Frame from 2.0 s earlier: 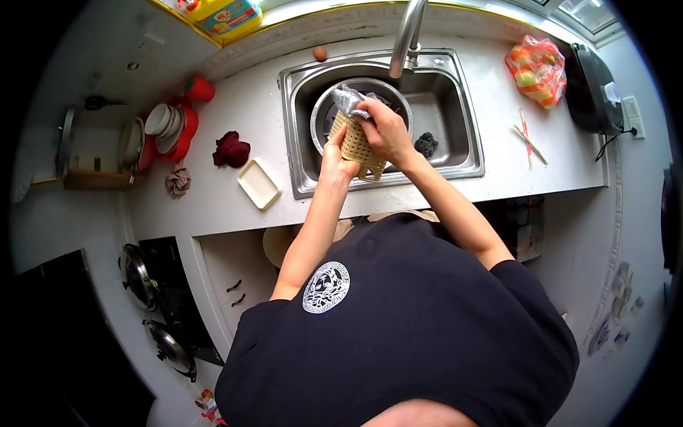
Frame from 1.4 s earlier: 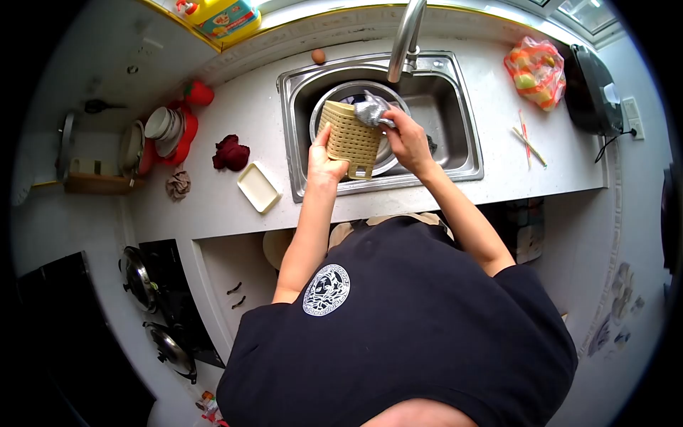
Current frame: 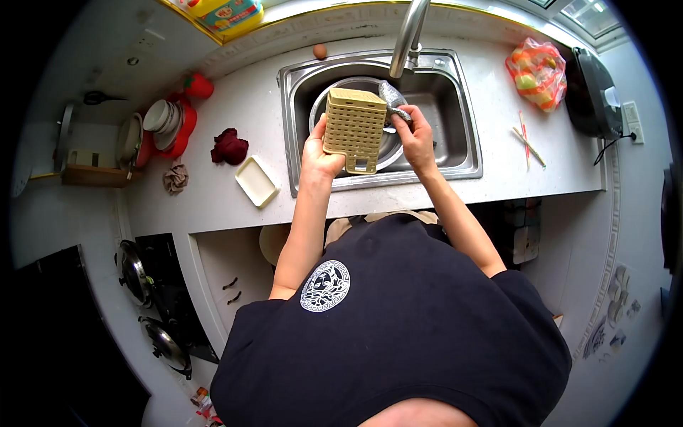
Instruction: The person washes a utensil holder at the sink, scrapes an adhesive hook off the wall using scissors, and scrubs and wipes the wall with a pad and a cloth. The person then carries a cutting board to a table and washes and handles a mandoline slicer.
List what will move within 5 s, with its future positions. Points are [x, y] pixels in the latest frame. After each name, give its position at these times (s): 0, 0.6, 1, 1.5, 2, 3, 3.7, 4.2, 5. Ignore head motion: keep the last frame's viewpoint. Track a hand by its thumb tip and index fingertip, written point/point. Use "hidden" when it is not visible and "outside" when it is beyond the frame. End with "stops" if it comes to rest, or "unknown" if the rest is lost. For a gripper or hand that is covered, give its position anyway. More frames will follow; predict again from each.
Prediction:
beige perforated utensil holder: [354, 129] [347, 134] [347, 133] [351, 130] [351, 122] [372, 106] [395, 104] [372, 106] [426, 119]
silver scrubbing pad: [393, 102] [372, 101] [386, 108] [392, 104] [383, 103] [417, 81] [413, 78] [413, 67] [489, 85]
left hand: [321, 117]/[334, 111] [321, 123]/[333, 116] [320, 122]/[332, 115] [318, 119]/[331, 113] [332, 125]/[348, 114] [355, 91]/[362, 91] [366, 96]/[379, 91] [353, 93]/[356, 90] [437, 142]/[434, 134]
right hand: [393, 117]/[392, 113] [379, 120]/[375, 109] [393, 119]/[386, 109] [394, 115]/[392, 106] [383, 114]/[382, 109] [422, 85]/[425, 80] [418, 82]/[422, 77] [421, 74]/[424, 70] [450, 122]/[451, 109]

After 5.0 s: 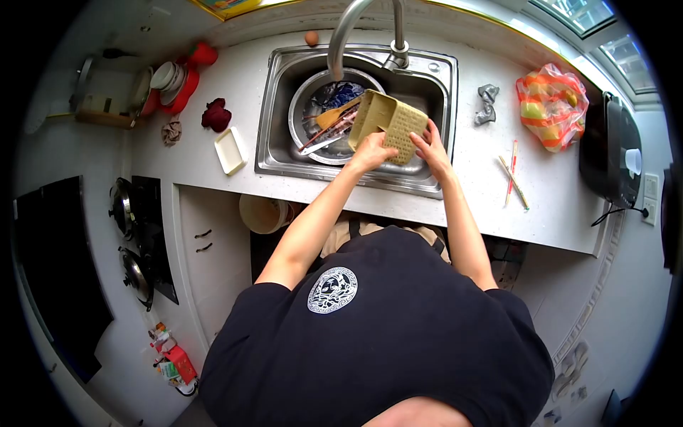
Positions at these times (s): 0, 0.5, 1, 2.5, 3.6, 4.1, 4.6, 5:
beige perforated utensil holder: [390, 126] [355, 123] [319, 127] [280, 122] [277, 132] [284, 134] [325, 147] [382, 166]
white rectangular drip tray: [231, 151] [231, 151] [231, 149] [266, 127] [255, 130] [253, 127] [296, 142] [286, 143]
left hand: [396, 152]/[397, 143] [264, 140]/[260, 135] [219, 160]/[217, 164] [257, 131]/[263, 123] [230, 132]/[260, 125] [247, 147]/[265, 131] [291, 150]/[306, 134] [375, 181]/[373, 149]
right hand: [411, 134]/[425, 120] [353, 125]/[387, 101] [317, 130]/[351, 102] [287, 111]/[303, 103] [301, 129]/[297, 132] [306, 134]/[306, 134] [340, 143]/[330, 139] [396, 162]/[410, 145]

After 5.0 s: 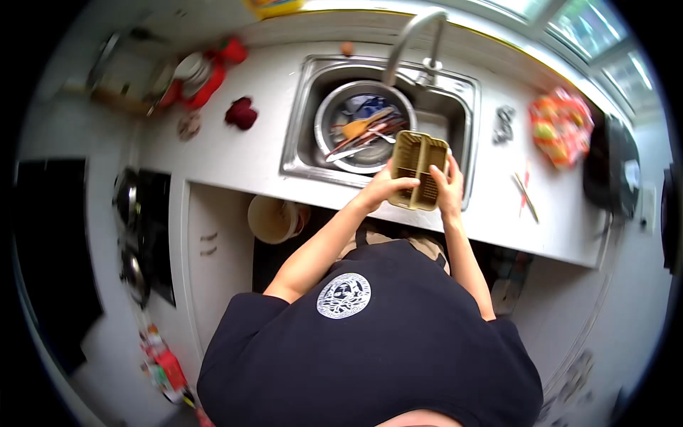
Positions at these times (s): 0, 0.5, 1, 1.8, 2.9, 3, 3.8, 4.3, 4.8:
beige perforated utensil holder: [418, 171] [278, 158] [195, 165] [157, 254] [194, 168] [204, 159] [290, 153] [237, 164] [177, 172]
white rectangular drip tray: [325, 143] [313, 144] [228, 143] [171, 225] [216, 130] [219, 127] [252, 155] [272, 172] [202, 169]
left hand: [417, 181]/[411, 154] [270, 173]/[274, 162] [187, 182]/[192, 174] [165, 279]/[164, 269] [187, 185]/[191, 170] [194, 171]/[199, 154] [270, 146]/[280, 134] [213, 170]/[217, 165] [167, 187]/[170, 185]
right hand: [431, 167]/[442, 154] [354, 156]/[361, 140] [360, 149]/[369, 144] [285, 92]/[295, 79] [326, 130]/[334, 114] [316, 136]/[324, 119] [314, 180]/[318, 125] [287, 166]/[291, 131] [254, 155]/[262, 142]

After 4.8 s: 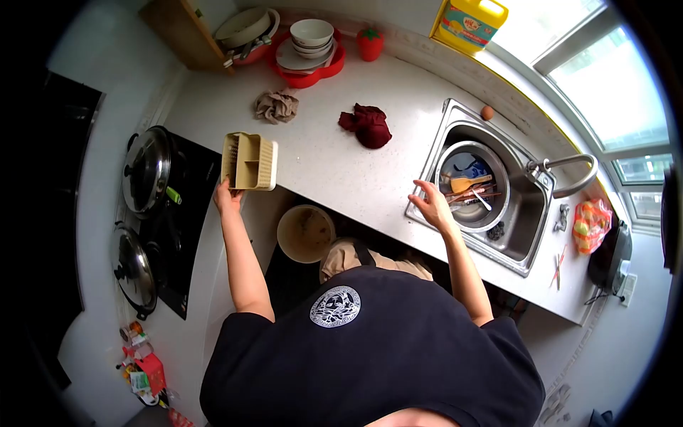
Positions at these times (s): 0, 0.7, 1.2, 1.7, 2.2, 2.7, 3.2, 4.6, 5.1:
beige perforated utensil holder: [248, 162] [235, 150] stops
white rectangular drip tray: [273, 165] [260, 154] stops
beige striped cloth: [276, 106] [276, 106] [276, 106] [276, 106] [289, 101] [336, 92] hidden hidden hidden
left hand: [226, 177]/[227, 175] [266, 189]/[256, 184] [353, 192]/[324, 168] [322, 155]/[313, 142] [283, 104]/[278, 99] [337, 109]/[341, 92] [303, 112]/[298, 98] stops
right hand: [411, 197]/[416, 183] [454, 196]/[455, 189] [473, 196]/[473, 187] [466, 198]/[470, 194] [415, 181]/[421, 176] [339, 89]/[354, 86] unknown

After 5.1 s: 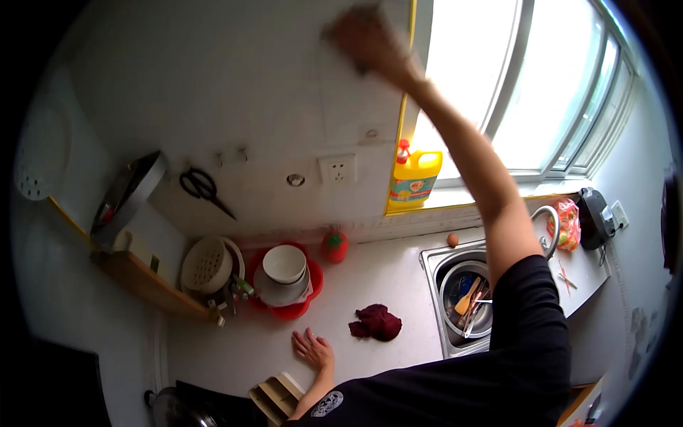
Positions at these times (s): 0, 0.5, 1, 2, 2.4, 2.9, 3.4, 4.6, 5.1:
beige striped cloth: [361, 34] [374, 79] [381, 114] [370, 138] [369, 140] [393, 132] [379, 186] [403, 265] [402, 263]
left hand: [317, 340]/[307, 331] [316, 339]/[307, 329] [316, 337]/[306, 328] [316, 337]/[306, 327] [316, 337]/[307, 327] [315, 335]/[306, 325] [317, 336]/[307, 326] [380, 160]/[380, 149] [385, 159]/[381, 147]
right hand: [354, 54]/[331, 38] [378, 99]/[355, 94] [382, 136]/[367, 127] [375, 136]/[366, 127] [375, 139]/[362, 127] [392, 126]/[386, 116] [382, 187]/[380, 182] [395, 279]/[400, 263] [395, 279]/[400, 263]

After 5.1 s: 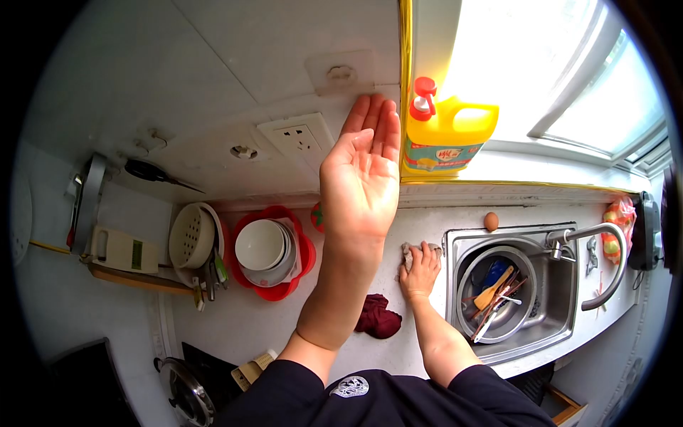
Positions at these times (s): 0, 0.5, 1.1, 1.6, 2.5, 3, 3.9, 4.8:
left hand: [369, 129]/[368, 98] [356, 127]/[362, 101] [374, 118]/[380, 99] [375, 117]/[383, 98] [364, 118]/[376, 100] [363, 117]/[377, 100] [359, 109]/[368, 96] [353, 101]/[356, 99]

